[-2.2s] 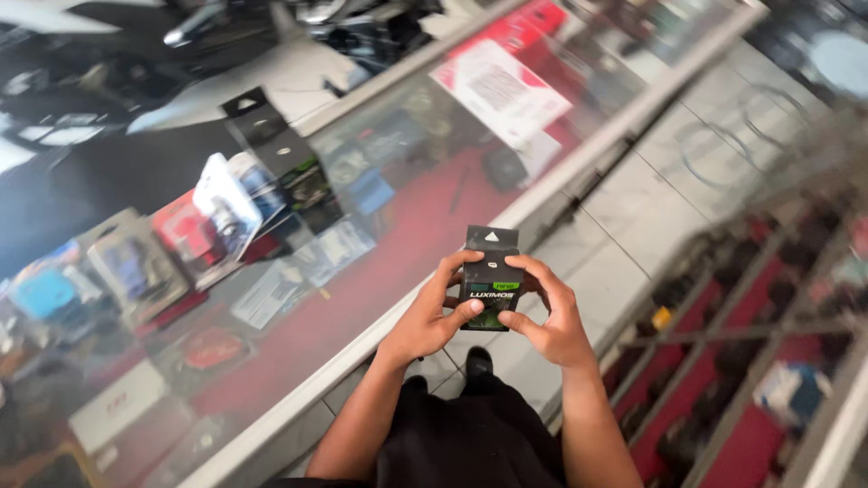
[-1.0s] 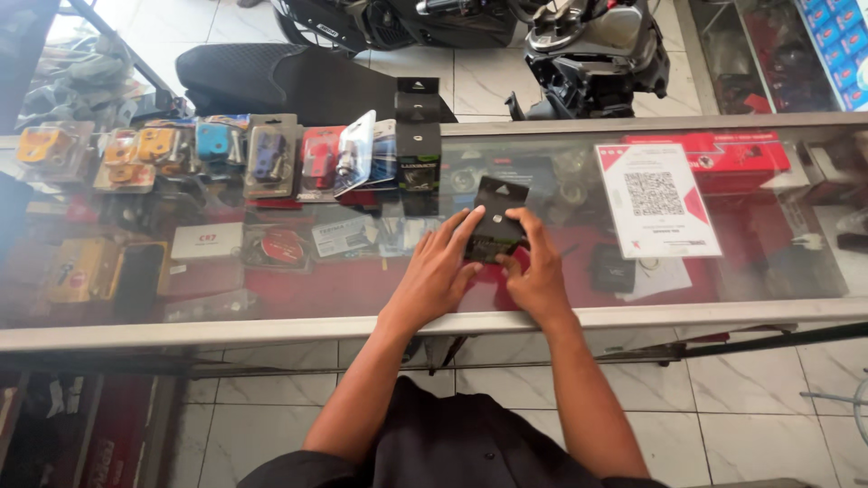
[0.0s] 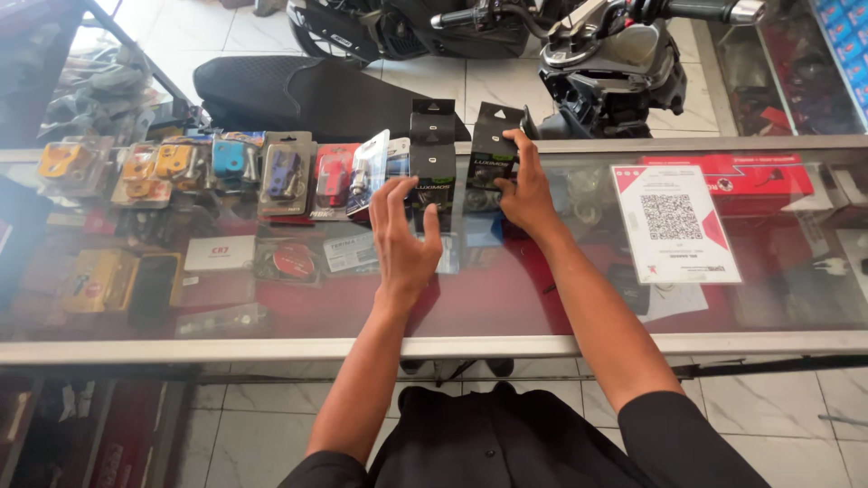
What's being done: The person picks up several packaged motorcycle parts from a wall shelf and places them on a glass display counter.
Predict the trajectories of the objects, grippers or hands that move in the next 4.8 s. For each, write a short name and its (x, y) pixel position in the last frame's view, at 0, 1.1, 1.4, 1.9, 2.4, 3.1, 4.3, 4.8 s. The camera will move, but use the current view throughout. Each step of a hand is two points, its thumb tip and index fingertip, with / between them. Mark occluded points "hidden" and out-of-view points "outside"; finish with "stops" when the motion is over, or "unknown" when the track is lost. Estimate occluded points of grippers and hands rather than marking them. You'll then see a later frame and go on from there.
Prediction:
left hand: (433, 204)/(416, 175) (455, 187)/(435, 147) (455, 189)/(437, 151) (456, 190)/(438, 150) (453, 190)/(431, 151) (496, 235)/(501, 206) (670, 377)/(709, 340) outside
right hand: (502, 180)/(509, 132) (490, 182)/(504, 131) (490, 182)/(504, 130) (494, 182)/(510, 131) (499, 199)/(524, 146) (512, 275)/(520, 229) (664, 399)/(711, 356) outside

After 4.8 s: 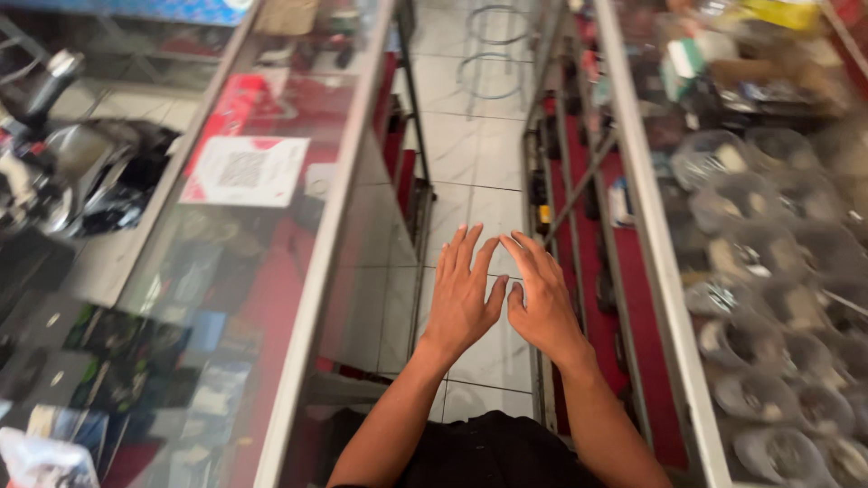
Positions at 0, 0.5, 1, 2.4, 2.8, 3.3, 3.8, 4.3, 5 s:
left hand: (503, 277)/(495, 237) (565, 293)/(572, 253) (688, 333)/(722, 292) outside outside outside outside outside outside
right hand: (518, 286)/(503, 236) (579, 289)/(574, 243) (725, 317)/(756, 280) outside outside outside outside outside outside

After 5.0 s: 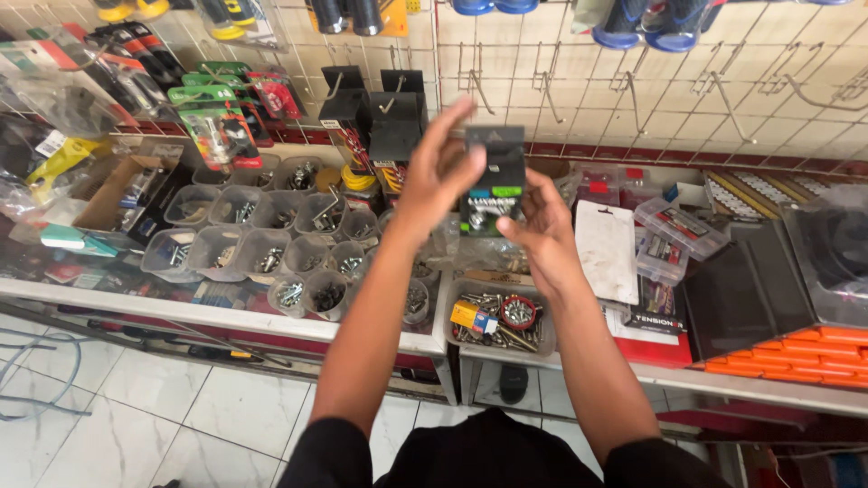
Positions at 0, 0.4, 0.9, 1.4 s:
black Luximos box: (492, 184) (483, 241) (464, 277) (413, 352)
left hand: (484, 163)/(469, 110) (482, 278)/(464, 234) (471, 318)/(449, 277) (420, 394)/(390, 357)
right hand: (494, 229)/(512, 173) (489, 277)/(500, 228) (478, 308)/(482, 264) (430, 384)/(418, 334)

